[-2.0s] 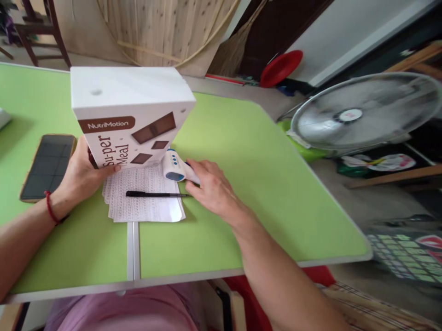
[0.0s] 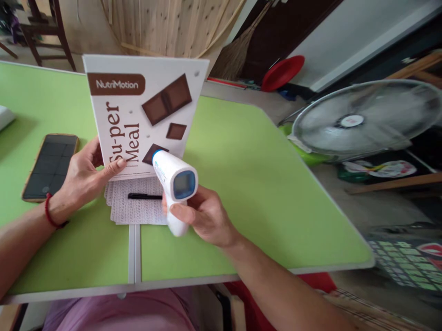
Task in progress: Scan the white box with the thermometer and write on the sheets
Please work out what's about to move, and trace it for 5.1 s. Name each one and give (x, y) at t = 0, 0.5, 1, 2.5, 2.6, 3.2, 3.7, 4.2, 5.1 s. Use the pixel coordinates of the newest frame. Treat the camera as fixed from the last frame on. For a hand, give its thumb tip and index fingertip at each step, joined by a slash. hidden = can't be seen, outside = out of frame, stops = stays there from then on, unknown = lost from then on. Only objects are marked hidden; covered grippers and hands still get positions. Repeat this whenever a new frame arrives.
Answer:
white NutriMotion box: (143, 118) (127, 104) (123, 93) stops
white and blue infrared thermometer: (175, 188) (189, 167) (198, 164) stops
black pen: (152, 197) (152, 197) (167, 191) (239, 214) (238, 213) (240, 212) (245, 212) (244, 210) (248, 209)
left hand: (132, 161)/(125, 147) (123, 155)/(103, 125) unknown
right hand: (169, 207)/(170, 200) (195, 178)/(192, 165) (189, 191)/(186, 192) (181, 205)/(185, 212) (182, 205)/(185, 212) (183, 204)/(188, 211) (184, 203)/(190, 211) (185, 202)/(191, 211) (188, 200)/(195, 210)

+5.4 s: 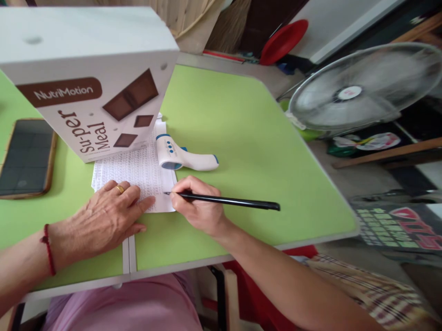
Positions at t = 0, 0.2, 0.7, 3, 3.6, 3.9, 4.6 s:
white NutriMotion box: (93, 85) (93, 85) (93, 85) hidden (114, 94) (130, 108) (131, 105)
white and blue infrared thermometer: (180, 156) (180, 156) (180, 156) (172, 156) (190, 156) (154, 184) (150, 183)
black pen: (223, 200) (222, 201) (223, 200) (126, 181) stops
right hand: (173, 193)/(179, 202) (173, 192)/(178, 201) (174, 192)/(180, 201) (179, 168)/(174, 161) (167, 196)/(164, 174) (145, 212)/(145, 200) (139, 201)/(150, 198)

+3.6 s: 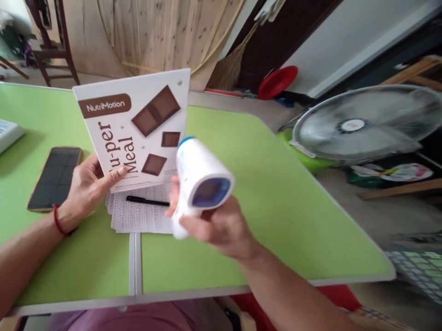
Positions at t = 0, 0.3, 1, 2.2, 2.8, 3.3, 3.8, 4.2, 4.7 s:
white NutriMotion box: (136, 131) (147, 141) (148, 138) (146, 137) (136, 130) (138, 133) (124, 126) stops
white and blue infrared thermometer: (197, 184) (168, 205) (164, 203) (167, 203) (183, 180) (181, 177) (185, 175) stops
black pen: (153, 201) (153, 201) (153, 201) (153, 201) (153, 201) (153, 201) (153, 201) (173, 192) (214, 194)
left hand: (128, 170)/(124, 157) (132, 171)/(129, 158) (135, 179)/(129, 161) (133, 178)/(126, 165) (128, 172)/(112, 152) (126, 173)/(114, 149) (106, 169)/(77, 133) (146, 231)/(149, 227) (143, 221)/(151, 218)
right hand: (178, 216)/(175, 197) (157, 230)/(157, 220) (152, 219)/(162, 218) (155, 217)/(163, 218) (181, 200)/(176, 184) (182, 189)/(180, 177) (183, 195)/(177, 196) (190, 202)/(186, 205) (175, 201)/(176, 198)

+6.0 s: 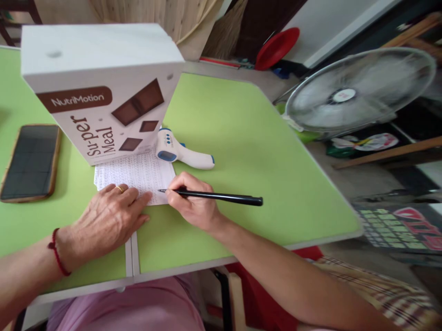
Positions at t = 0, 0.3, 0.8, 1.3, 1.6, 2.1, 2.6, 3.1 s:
black pen: (212, 196) (213, 195) (214, 195) (217, 193) stops
right hand: (168, 190)/(176, 199) (169, 190)/(177, 198) (170, 189)/(178, 198) (171, 188)/(180, 197) (172, 188)/(181, 197) (172, 188)/(181, 197) (177, 185)/(184, 194) (176, 186)/(184, 196)

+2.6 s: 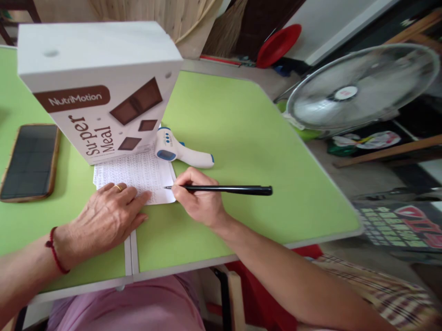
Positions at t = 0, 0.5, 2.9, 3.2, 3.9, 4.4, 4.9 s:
white NutriMotion box: (103, 94) (103, 94) hidden (111, 104) (125, 105) (146, 116) (147, 114)
white and blue infrared thermometer: (178, 151) (178, 151) (178, 151) (178, 151) (214, 157) (171, 183) (168, 184)
black pen: (220, 188) (217, 191) (147, 181) (135, 183) stops
right hand: (176, 185)/(183, 193) (175, 186)/(183, 195) (171, 179)/(163, 180) (176, 167)/(171, 158) (186, 189)/(183, 175) (163, 205)/(164, 202) (159, 204)/(166, 205)

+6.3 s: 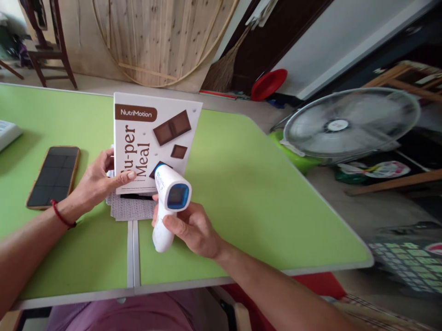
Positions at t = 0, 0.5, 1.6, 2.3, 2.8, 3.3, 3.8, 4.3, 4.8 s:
white NutriMotion box: (154, 141) (144, 136) (122, 127) stops
white and blue infrared thermometer: (170, 201) (174, 196) (179, 176) stops
black pen: (143, 197) (143, 197) (149, 196) (224, 196) (209, 213) (206, 213) (208, 212) stops
right hand: (162, 219)/(161, 217) (171, 214)/(169, 207) (171, 195)/(167, 194) (179, 201)/(180, 202) (173, 206)/(181, 214) (171, 207)/(179, 215) (173, 206)/(180, 215) stops

